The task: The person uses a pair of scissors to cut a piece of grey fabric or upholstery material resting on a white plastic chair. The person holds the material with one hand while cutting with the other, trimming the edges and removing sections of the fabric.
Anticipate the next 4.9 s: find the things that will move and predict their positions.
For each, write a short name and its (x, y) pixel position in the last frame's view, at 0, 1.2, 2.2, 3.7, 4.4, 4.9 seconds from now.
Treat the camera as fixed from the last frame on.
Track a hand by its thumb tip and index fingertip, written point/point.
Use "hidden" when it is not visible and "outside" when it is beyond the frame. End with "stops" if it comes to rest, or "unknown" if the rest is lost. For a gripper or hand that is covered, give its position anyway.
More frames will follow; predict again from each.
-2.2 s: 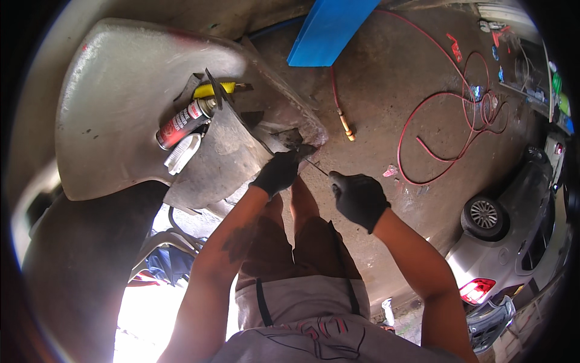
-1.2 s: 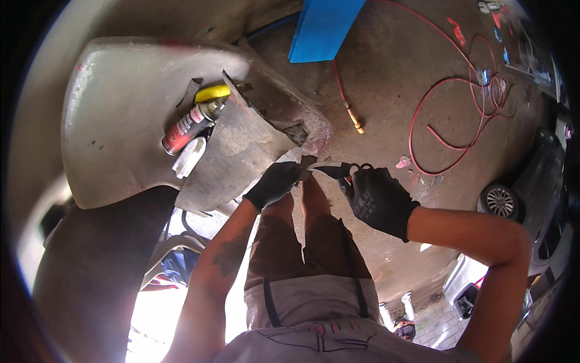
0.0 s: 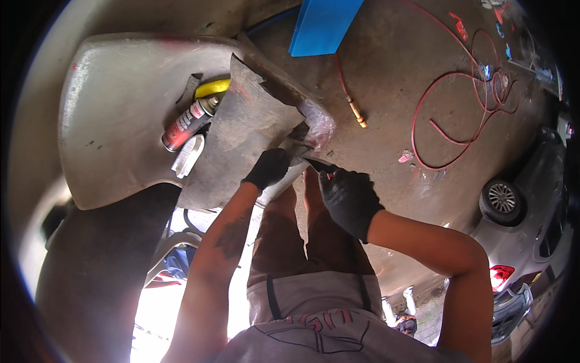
red and black scissors: (326, 170) (368, 200) (335, 197) (328, 183) (339, 189) (332, 204)
large grey fabric sheet: (240, 134) (218, 163) (235, 142) (234, 148) stops
small grey fabric piece: (297, 150) hidden (299, 157) (306, 154) (302, 152) (298, 170)
left hand: (284, 162)/(282, 162) (287, 163)/(260, 144) (294, 166)/(289, 158) (299, 160)/(297, 155) (297, 166)/(297, 159) (288, 177)/(288, 175)
right hand: (332, 186)/(330, 177) (388, 203)/(375, 200) (348, 209)/(346, 197) (336, 199)/(335, 184) (355, 190)/(344, 187) (347, 214)/(341, 198)

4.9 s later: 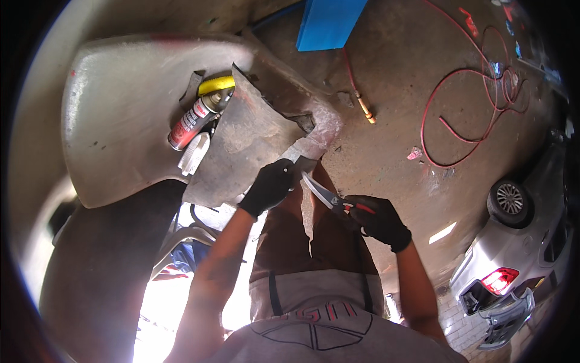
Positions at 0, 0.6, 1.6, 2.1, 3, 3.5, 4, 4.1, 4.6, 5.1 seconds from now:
red and black scissors: (337, 202) (347, 199) (390, 234) (379, 226) (372, 220) (348, 201) (341, 188) (340, 188) (333, 178) (320, 166)
large grey fabric sheet: (239, 143) (237, 143) (242, 143) (223, 157) (223, 160) (235, 149) stops
small grey fabric piece: (304, 167) (301, 147) (304, 151) hidden hidden (306, 153) stops
left hand: (294, 174)/(294, 172) (286, 170)/(290, 158) (296, 160)/(292, 153) (283, 158)/(251, 148) (285, 136)/(283, 126) (301, 168)/(304, 173) (298, 167)/(297, 167) (298, 167)/(298, 167) (299, 166)/(299, 161) (300, 168)/(299, 156)
right hand: (352, 213)/(347, 197) (365, 199)/(353, 186) (407, 242)/(397, 233) (395, 236)/(386, 225) (387, 233)/(380, 220) (362, 219)/(361, 203) (349, 198)/(347, 184) (350, 197)/(347, 184) (346, 195)/(340, 178) (328, 185)/(329, 175)

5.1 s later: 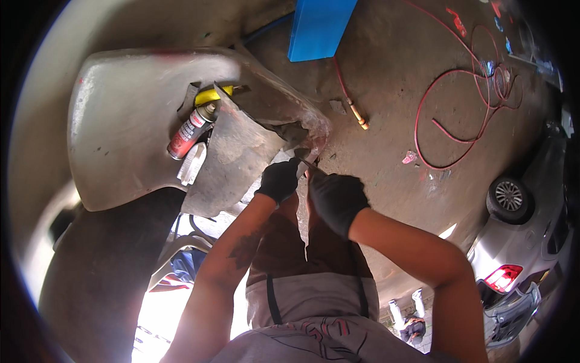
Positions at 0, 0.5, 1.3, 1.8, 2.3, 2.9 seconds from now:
red and black scissors: (314, 171) (333, 187) (326, 183) (334, 196) (313, 206) (414, 290)
small grey fabric piece: (302, 158) (302, 160) (297, 169) (293, 171) (285, 153) (299, 155)
left hand: (296, 174)/(295, 162) (289, 171)/(293, 160) (291, 179)/(293, 171) (283, 186)/(288, 177) (276, 180)/(280, 171) (300, 170)/(305, 173)
right hand: (323, 188)/(324, 179) (347, 189)/(341, 189) (336, 188)/(332, 179) (353, 195)/(339, 193) (332, 216)/(320, 210) (415, 297)/(413, 301)

